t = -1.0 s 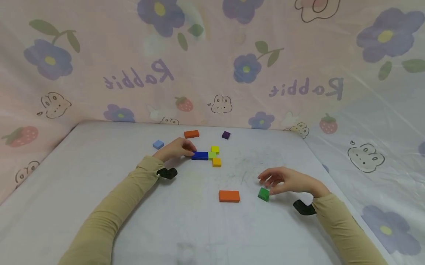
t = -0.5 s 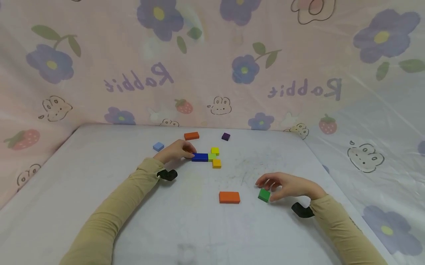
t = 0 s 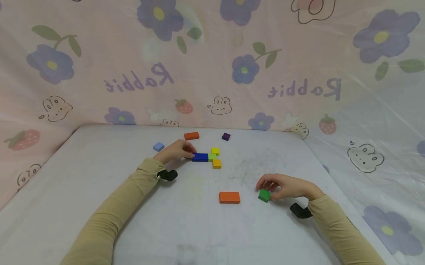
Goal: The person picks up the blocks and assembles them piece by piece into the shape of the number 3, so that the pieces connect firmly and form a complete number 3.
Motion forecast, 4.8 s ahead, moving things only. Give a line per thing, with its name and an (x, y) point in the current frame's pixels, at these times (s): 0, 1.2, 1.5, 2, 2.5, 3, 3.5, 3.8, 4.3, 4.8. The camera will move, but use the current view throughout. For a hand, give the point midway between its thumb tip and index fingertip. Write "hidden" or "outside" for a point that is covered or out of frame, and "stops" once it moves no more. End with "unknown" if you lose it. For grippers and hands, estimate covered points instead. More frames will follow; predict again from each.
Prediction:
dark green square block: (264, 195) (259, 191) (252, 183) (241, 175) (230, 172) (222, 173) (218, 173) stops
right hand: (268, 194) (263, 193) (256, 186) (244, 177) (232, 174) (224, 173) (219, 174) stops

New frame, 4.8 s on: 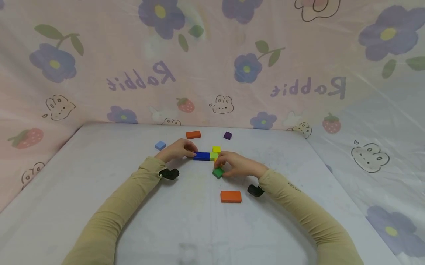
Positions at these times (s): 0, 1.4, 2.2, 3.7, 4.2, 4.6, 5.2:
right hand: (220, 173) (220, 171) (230, 165) (229, 197) stops

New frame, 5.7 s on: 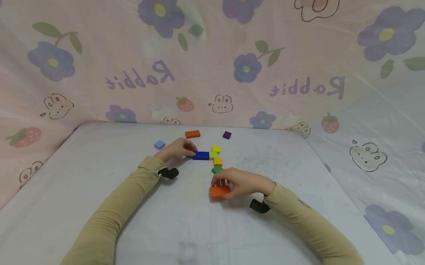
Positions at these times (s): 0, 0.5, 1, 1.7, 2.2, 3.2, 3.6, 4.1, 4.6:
orange rectangular block: (220, 192) (211, 181) (204, 176) stops
right hand: (219, 194) (210, 184) (203, 179) (204, 178) (204, 178) (203, 177) (204, 176) (203, 176) (208, 175)

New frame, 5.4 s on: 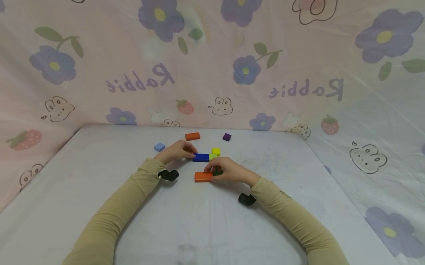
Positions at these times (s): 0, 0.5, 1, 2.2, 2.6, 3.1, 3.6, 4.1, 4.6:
bright green square block: hidden (155, 176) (155, 176) (155, 176) (155, 176) (156, 176) (156, 177) (156, 174) (163, 171)
left hand: (197, 155) (188, 148) (165, 152) (156, 176) (156, 178) (157, 179) (157, 179) (157, 176) (164, 173)

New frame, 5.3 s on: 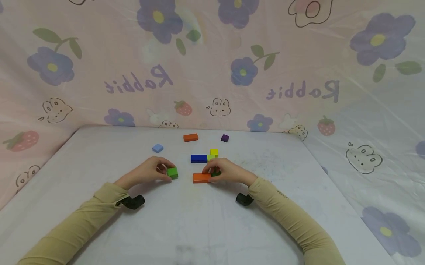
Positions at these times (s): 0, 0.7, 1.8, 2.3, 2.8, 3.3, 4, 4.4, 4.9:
bright green square block: (172, 173) (182, 174) (184, 174) (186, 175) stops
left hand: (173, 175) (184, 177) (186, 176) (187, 177) (189, 178) (189, 178) (185, 171) stops

